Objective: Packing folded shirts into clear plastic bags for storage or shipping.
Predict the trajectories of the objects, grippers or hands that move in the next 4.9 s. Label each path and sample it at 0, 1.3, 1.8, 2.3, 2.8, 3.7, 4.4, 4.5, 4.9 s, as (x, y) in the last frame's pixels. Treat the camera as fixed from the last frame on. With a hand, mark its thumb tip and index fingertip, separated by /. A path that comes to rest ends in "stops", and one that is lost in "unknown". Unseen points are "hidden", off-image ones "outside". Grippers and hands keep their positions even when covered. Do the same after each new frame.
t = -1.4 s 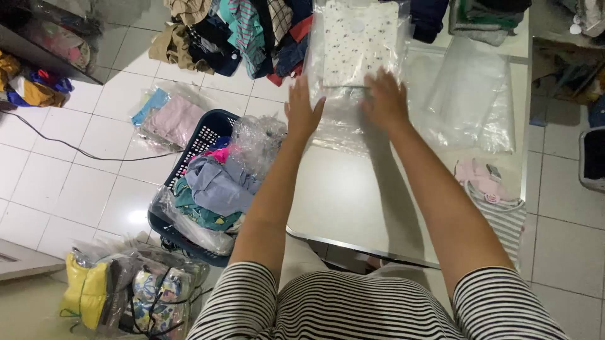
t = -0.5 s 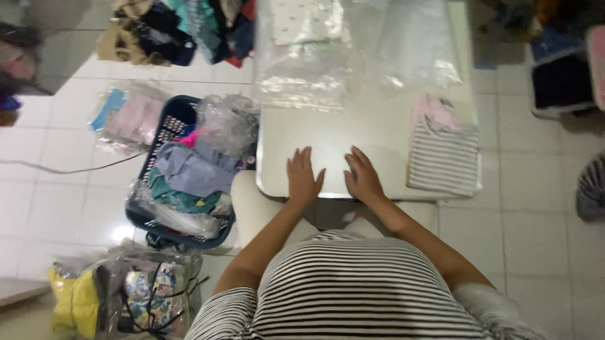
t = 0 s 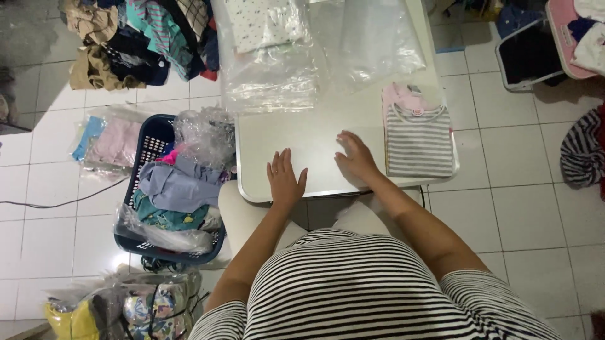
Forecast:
clear plastic bag: hidden (369, 62) (328, 153) (306, 168) (268, 151) (271, 151) (272, 148) (313, 151) (336, 169)
clear plastic bag: hidden (370, 59) (326, 156) (306, 171) (373, 118) (370, 34) (363, 46) stops
left hand: (306, 170)/(288, 150) (305, 175)/(295, 160) (312, 173)/(306, 158) (320, 201)/(320, 180) (274, 165)/(273, 166) (286, 172)/(281, 176) (305, 169)/(308, 155) (325, 181)/(330, 181) (326, 199)/(344, 187)
right hand: (336, 152)/(338, 136) (391, 64)/(407, 60) (362, 157)/(357, 161) (337, 182)/(337, 188) (412, 132)/(417, 122) (369, 59)/(379, 52) (338, 182)/(333, 171) (368, 178)/(358, 147) (355, 183)/(368, 164)

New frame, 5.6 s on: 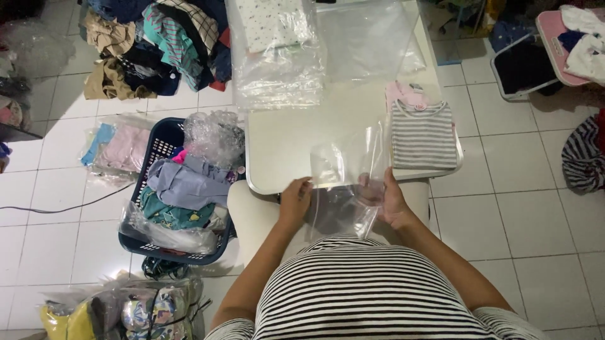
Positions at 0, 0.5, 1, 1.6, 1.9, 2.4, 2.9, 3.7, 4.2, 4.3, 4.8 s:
clear plastic bag: (345, 179) (331, 163) (318, 147) (322, 150) (321, 158) (335, 174) (297, 118) (290, 140) stops
left hand: (311, 187)/(311, 179) (296, 179)/(301, 177) (307, 174)/(315, 174) (329, 192)/(329, 192) (304, 180)/(316, 172) (270, 150)/(274, 139) (234, 111)/(235, 94) (329, 172)/(322, 151) (323, 168)/(322, 161) (323, 171)/(321, 165) (321, 168)/(319, 167)
right hand: (390, 163)/(360, 179) (357, 166)/(357, 152) (345, 166)/(342, 193) (350, 173)/(346, 177) (366, 164)/(367, 171) (386, 165)/(386, 172) (361, 134)/(356, 134) (339, 148)/(337, 147) (337, 148)/(338, 152) stops

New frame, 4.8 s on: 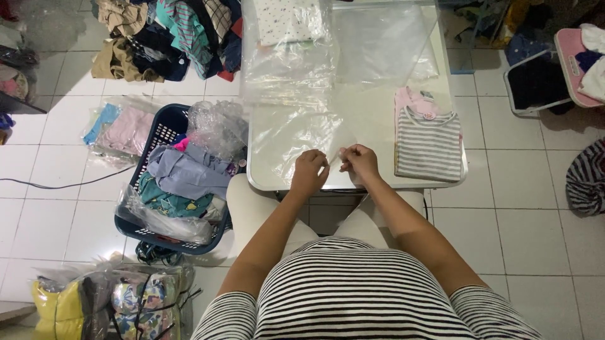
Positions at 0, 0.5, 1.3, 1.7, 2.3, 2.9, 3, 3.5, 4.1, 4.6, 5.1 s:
clear plastic bag: (298, 138) (298, 139) (299, 128) (303, 134) (298, 135) (304, 135) (303, 136) (296, 134) (300, 124) (305, 122) (309, 121)
left hand: (327, 168)/(325, 166) (328, 166)/(324, 166) (306, 136)/(305, 137) (321, 170)/(321, 158) (288, 158)/(287, 151) (312, 179)/(312, 164) (305, 179)/(305, 166) (275, 178)/(272, 169) (307, 159)/(303, 157) (310, 156)/(304, 153) (311, 156)/(306, 152)
right hand: (343, 151)/(343, 155) (334, 163)/(336, 162) (337, 160)/(338, 163) (340, 158)/(338, 160) (341, 157)/(340, 159) (340, 150)/(339, 155) (345, 147)/(341, 155) (349, 147)/(344, 152) (347, 149)/(347, 149) (401, 168)/(402, 153) (399, 163)/(398, 156)

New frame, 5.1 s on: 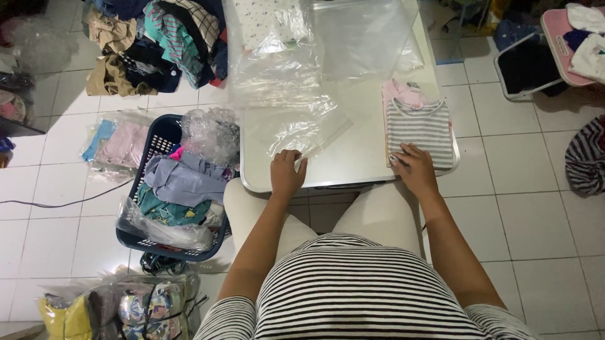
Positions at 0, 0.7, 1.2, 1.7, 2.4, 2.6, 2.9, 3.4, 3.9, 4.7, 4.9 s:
grey and white striped shirt: (419, 133) (420, 134) (419, 135) (415, 137) (382, 187) (381, 188) (380, 190) (360, 174) (351, 170) (369, 179) (367, 179)
left hand: (306, 160)/(300, 156) (294, 167)/(296, 156) (304, 162)/(296, 151) (350, 155)/(363, 164) (360, 180)/(350, 164) (357, 179)/(349, 167) (358, 181)/(349, 170) (356, 180)/(343, 169) (359, 181)/(357, 178) (312, 164)/(309, 148) (309, 162)/(309, 159)
right hand: (394, 160)/(392, 154) (398, 165)/(394, 150) (403, 158)/(399, 149) (417, 157)/(414, 154) (404, 179)/(416, 183) (401, 181)/(406, 188) (397, 185)/(411, 170) (369, 194)/(365, 176) (361, 197)/(359, 178) (381, 186)/(382, 175) (379, 187)/(380, 175)

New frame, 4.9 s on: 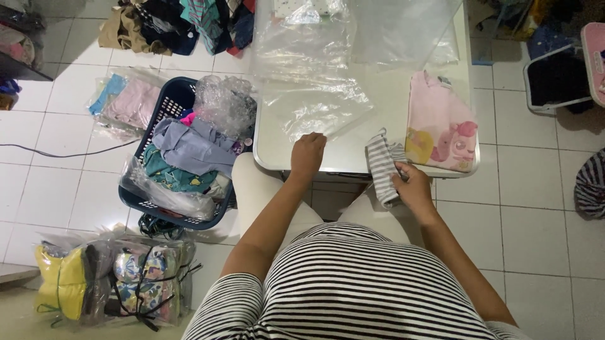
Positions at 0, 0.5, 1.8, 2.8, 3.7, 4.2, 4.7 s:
grey and white striped shirt: (385, 167) (382, 158) (348, 131) (340, 120) (340, 113) stops
clear plastic bag: (318, 108) (335, 116) (348, 131) (346, 131) (351, 138) (347, 136) (347, 132)
left hand: (325, 142)/(324, 139) (334, 156)/(335, 153) (377, 173)/(373, 171) (363, 183)/(358, 183) (300, 146)/(290, 138) (302, 130)/(283, 129) (306, 119)/(295, 101)
right hand: (393, 177)/(395, 166) (389, 168)/(390, 156) (359, 146)/(347, 127) (331, 140)/(338, 121) (377, 209)/(375, 204) (378, 124)/(390, 109) (379, 113)/(375, 107)

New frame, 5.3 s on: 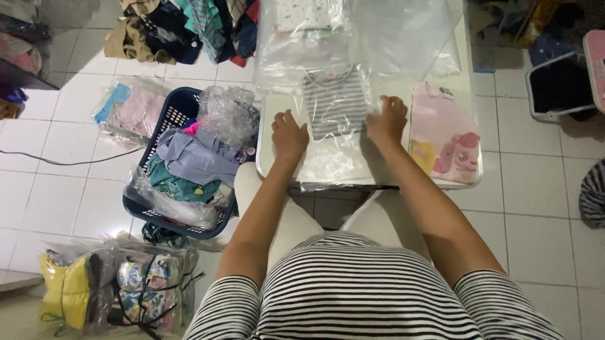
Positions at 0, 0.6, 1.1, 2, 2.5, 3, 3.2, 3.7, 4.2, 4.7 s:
grey and white striped shirt: (336, 104) (328, 119) (332, 115) (337, 112) (336, 112) (337, 115) (338, 116) (332, 116) stops
clear plastic bag: (337, 126) (330, 140) (334, 141) (340, 133) (339, 131) stops
left hand: (306, 125)/(288, 112) (330, 113)/(323, 92) (320, 111)/(300, 96) (328, 217)/(342, 177) (315, 174)/(314, 171) (309, 166)/(310, 164) (312, 170)/(312, 166) (320, 175)/(322, 169) stops
right hand: (369, 115)/(381, 99) (332, 113)/(337, 91) (347, 118)/(363, 100) (345, 209)/(342, 164) (360, 176)/(358, 172) (379, 168)/(384, 158) (386, 162)/(393, 151) (333, 171)/(331, 161) (329, 171)/(329, 170) (327, 170)/(328, 167)

